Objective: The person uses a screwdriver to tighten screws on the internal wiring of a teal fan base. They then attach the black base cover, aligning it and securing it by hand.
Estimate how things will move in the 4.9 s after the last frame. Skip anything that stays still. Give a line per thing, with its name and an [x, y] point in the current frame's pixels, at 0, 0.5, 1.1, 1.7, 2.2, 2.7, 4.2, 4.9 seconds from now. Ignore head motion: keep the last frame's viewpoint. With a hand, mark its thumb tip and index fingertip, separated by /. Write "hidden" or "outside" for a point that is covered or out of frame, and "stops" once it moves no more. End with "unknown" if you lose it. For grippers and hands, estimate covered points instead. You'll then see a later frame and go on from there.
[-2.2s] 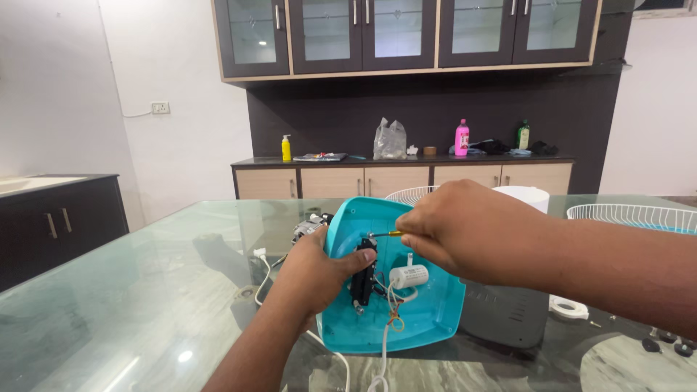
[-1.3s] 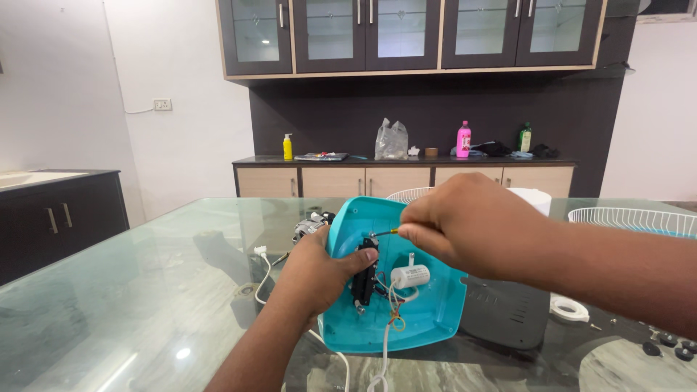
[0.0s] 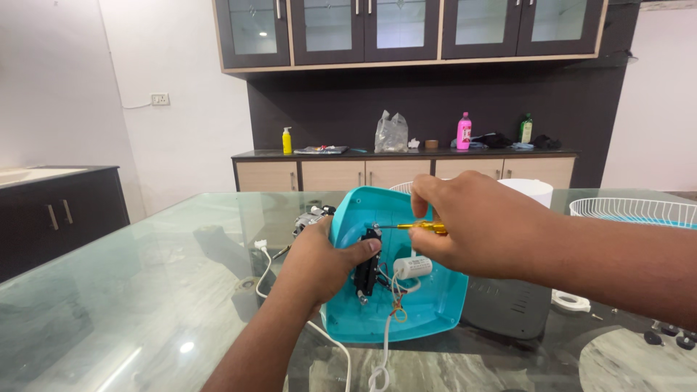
right hand: [414, 238]/[427, 215] [415, 234]/[426, 222] [433, 233]/[435, 215] [410, 214]/[419, 233] [428, 250]/[428, 229] [415, 233]/[422, 206] [418, 225]/[438, 231] [420, 230]/[444, 245]

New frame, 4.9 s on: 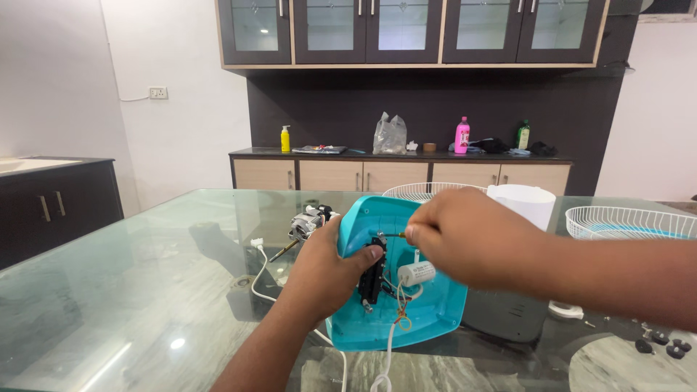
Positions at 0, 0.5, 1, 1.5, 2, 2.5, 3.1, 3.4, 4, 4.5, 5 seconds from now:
teal fan base: [399, 274] [400, 273] [399, 274] [401, 276] [406, 255] [402, 263] stops
yellow-handled screwdriver: [404, 234] [421, 233] [408, 236] [416, 245] [424, 342] [416, 325] [404, 313] [403, 311] [415, 311] [414, 315] [421, 308]
left hand: [379, 249]/[357, 235] [382, 248]/[365, 235] [383, 248]/[367, 234] [379, 252]/[368, 238] [369, 281]/[373, 289] [363, 291]/[367, 278] [365, 296]/[370, 284] [365, 296]/[370, 283] [365, 289]/[373, 285] [364, 289]/[368, 279] [362, 287]/[367, 281]
right hand: [420, 233]/[443, 249] [424, 241]/[423, 229] [421, 253]/[420, 246] [431, 249]/[430, 254] [420, 352]/[421, 328] [421, 342]/[411, 316] [416, 337]/[401, 311] [406, 321]/[398, 298] [403, 312]/[408, 306] [406, 323]/[421, 306] [427, 321]/[428, 302]

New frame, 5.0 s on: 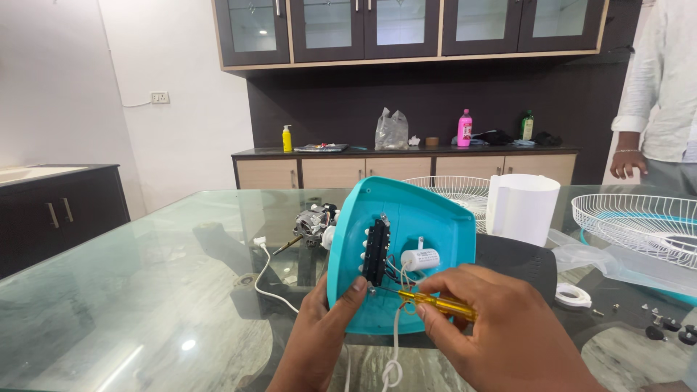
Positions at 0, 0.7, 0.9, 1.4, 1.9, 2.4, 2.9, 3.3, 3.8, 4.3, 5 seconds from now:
yellow-handled screwdriver: [420, 298] [419, 307] [419, 307] [416, 300] [415, 285] [426, 284] [421, 278] [414, 283] [425, 280] [414, 280] [411, 279]
left hand: [361, 280]/[367, 275] [359, 281]/[369, 285] [360, 279]/[371, 286] [361, 267]/[365, 263] [368, 208]/[385, 240] [377, 212]/[393, 238] [375, 211]/[389, 237] [377, 208]/[391, 231] [376, 207]/[394, 233] [376, 209]/[392, 236] [377, 208]/[396, 232]
right hand: [427, 311]/[428, 292] [422, 322]/[423, 301] [421, 322]/[417, 300] [421, 316]/[412, 296] [413, 296]/[410, 282] [427, 299]/[432, 281] [425, 276]/[439, 288] [425, 311]/[442, 297] [437, 297]/[433, 278] [417, 273]/[430, 298] [417, 284]/[426, 285]

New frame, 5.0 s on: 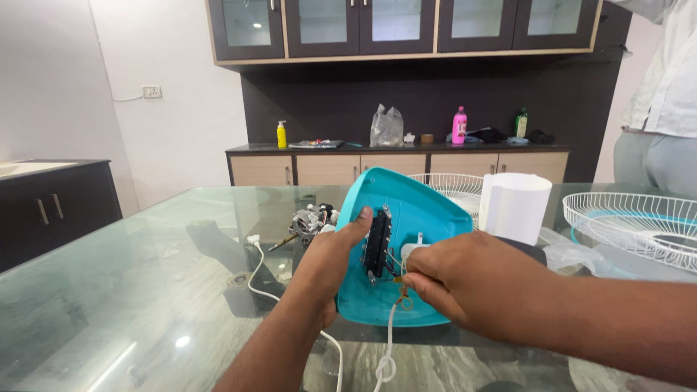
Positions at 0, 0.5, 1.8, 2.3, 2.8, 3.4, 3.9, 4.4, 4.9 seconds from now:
yellow-handled screwdriver: [401, 280] [399, 283] [407, 286] [405, 282] [409, 285] [416, 280] [416, 284] stops
right hand: [406, 285]/[416, 286] [406, 297]/[410, 282] [414, 278]/[419, 301] [420, 306]/[420, 284] [413, 273]/[421, 306] [428, 298]/[415, 277] [424, 303]/[416, 282] [428, 302]/[421, 286] [418, 297]/[418, 286]

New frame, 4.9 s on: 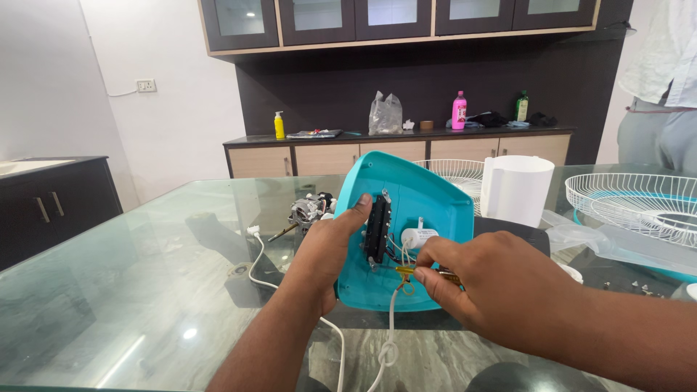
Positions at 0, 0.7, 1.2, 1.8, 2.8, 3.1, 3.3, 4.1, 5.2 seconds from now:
left hand: [365, 195]/[379, 222] [365, 196]/[384, 220] [366, 195]/[385, 217] [367, 194]/[386, 218] [372, 197]/[387, 220] [373, 199]/[390, 219] [372, 198]/[389, 215] [373, 199]/[386, 207] [374, 203]/[385, 208]
right hand: [418, 282]/[419, 270] [415, 280]/[422, 274] [417, 287]/[420, 272] [411, 273]/[430, 286] [416, 257]/[426, 283] [423, 279]/[423, 264] [437, 291]/[422, 267] [438, 287]/[415, 271] [430, 293]/[428, 279]

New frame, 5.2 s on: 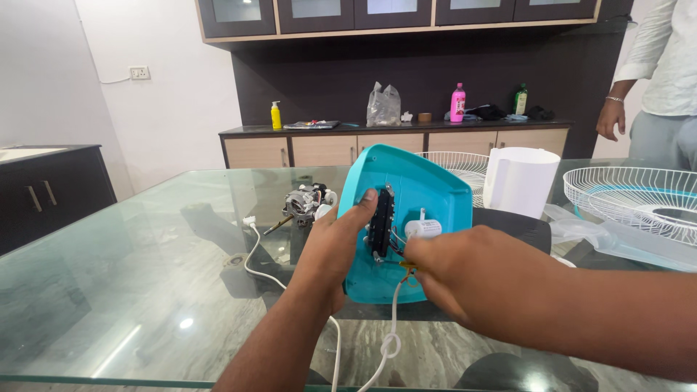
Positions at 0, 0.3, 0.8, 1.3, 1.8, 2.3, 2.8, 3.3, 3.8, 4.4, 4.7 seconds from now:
teal fan base: [404, 225] [404, 226] [404, 229] [403, 229] [401, 234] [400, 238] [397, 242] [399, 242] [400, 241] [397, 240] [392, 249]
yellow-handled screwdriver: [408, 264] [400, 264] [405, 268] [399, 268] [406, 275] [425, 207] [421, 207] [419, 206] [411, 203] [421, 209] [474, 242]
left hand: [371, 194]/[382, 199] [369, 194]/[381, 195] [369, 198]/[381, 204] [366, 199]/[379, 209] [364, 207]/[379, 217] [365, 215]/[377, 217] [363, 221]/[375, 223] [364, 218]/[374, 216] [373, 242]/[371, 217] [367, 243]/[371, 220] [357, 256]/[361, 238]
right hand: [427, 286]/[425, 271] [447, 286]/[410, 263] [406, 266]/[409, 290] [450, 293]/[418, 270] [412, 267]/[414, 297] [422, 222]/[422, 203] [417, 225]/[413, 203] [417, 224]/[408, 200] [421, 223]/[409, 201] [420, 220]/[420, 206] [473, 250]/[470, 222]

